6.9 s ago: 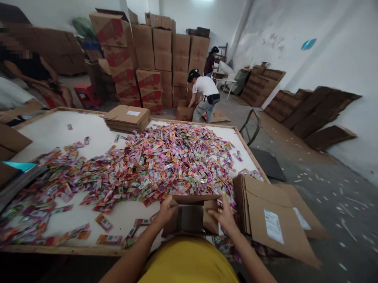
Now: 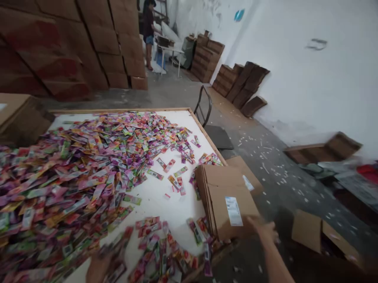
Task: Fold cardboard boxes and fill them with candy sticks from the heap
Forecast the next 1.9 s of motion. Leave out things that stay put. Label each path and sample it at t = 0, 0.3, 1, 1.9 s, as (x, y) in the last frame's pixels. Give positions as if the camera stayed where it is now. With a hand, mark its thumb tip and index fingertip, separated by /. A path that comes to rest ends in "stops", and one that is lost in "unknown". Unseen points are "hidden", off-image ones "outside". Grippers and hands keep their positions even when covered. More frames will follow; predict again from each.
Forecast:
brown cardboard box with white label: (230, 203) (239, 202) (106, 268) outside
right hand: (245, 214)/(263, 216) (275, 223)/(280, 226) (151, 224)/(155, 216) outside/(92, 276)

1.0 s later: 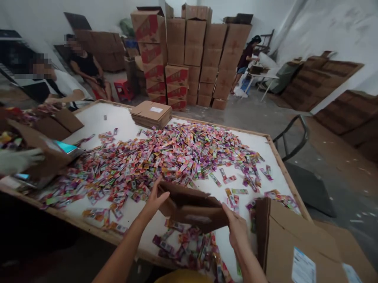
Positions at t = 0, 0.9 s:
brown cardboard box with white label: (192, 208) (173, 224)
left hand: (169, 191)/(165, 178) (161, 214)/(165, 210)
right hand: (221, 204)/(220, 204) (177, 242)/(185, 206)

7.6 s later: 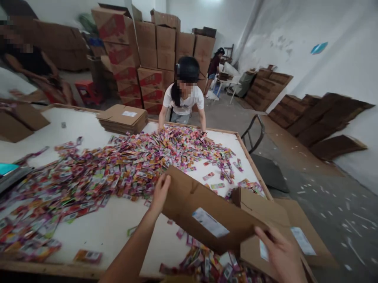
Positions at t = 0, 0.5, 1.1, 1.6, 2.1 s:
brown cardboard box with white label: (210, 214) (155, 228) (150, 254) (157, 242) (161, 237)
left hand: (168, 177)/(167, 173) (126, 224)/(126, 209) (128, 249)/(133, 236) (144, 267)/(142, 242) (146, 258)/(152, 252)
right hand: (259, 233)/(258, 226) (188, 209)/(190, 210) (173, 265)/(175, 227) (174, 250)/(173, 231) (152, 257)/(153, 252)

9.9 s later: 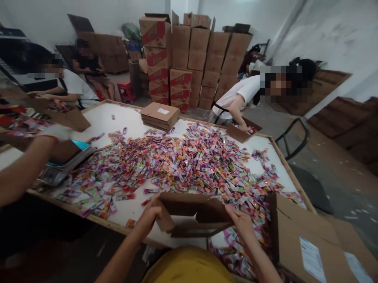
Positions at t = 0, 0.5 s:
left hand: (158, 214)/(163, 199) (185, 204)/(178, 193)
right hand: (224, 205)/(222, 206) (214, 220)/(216, 218)

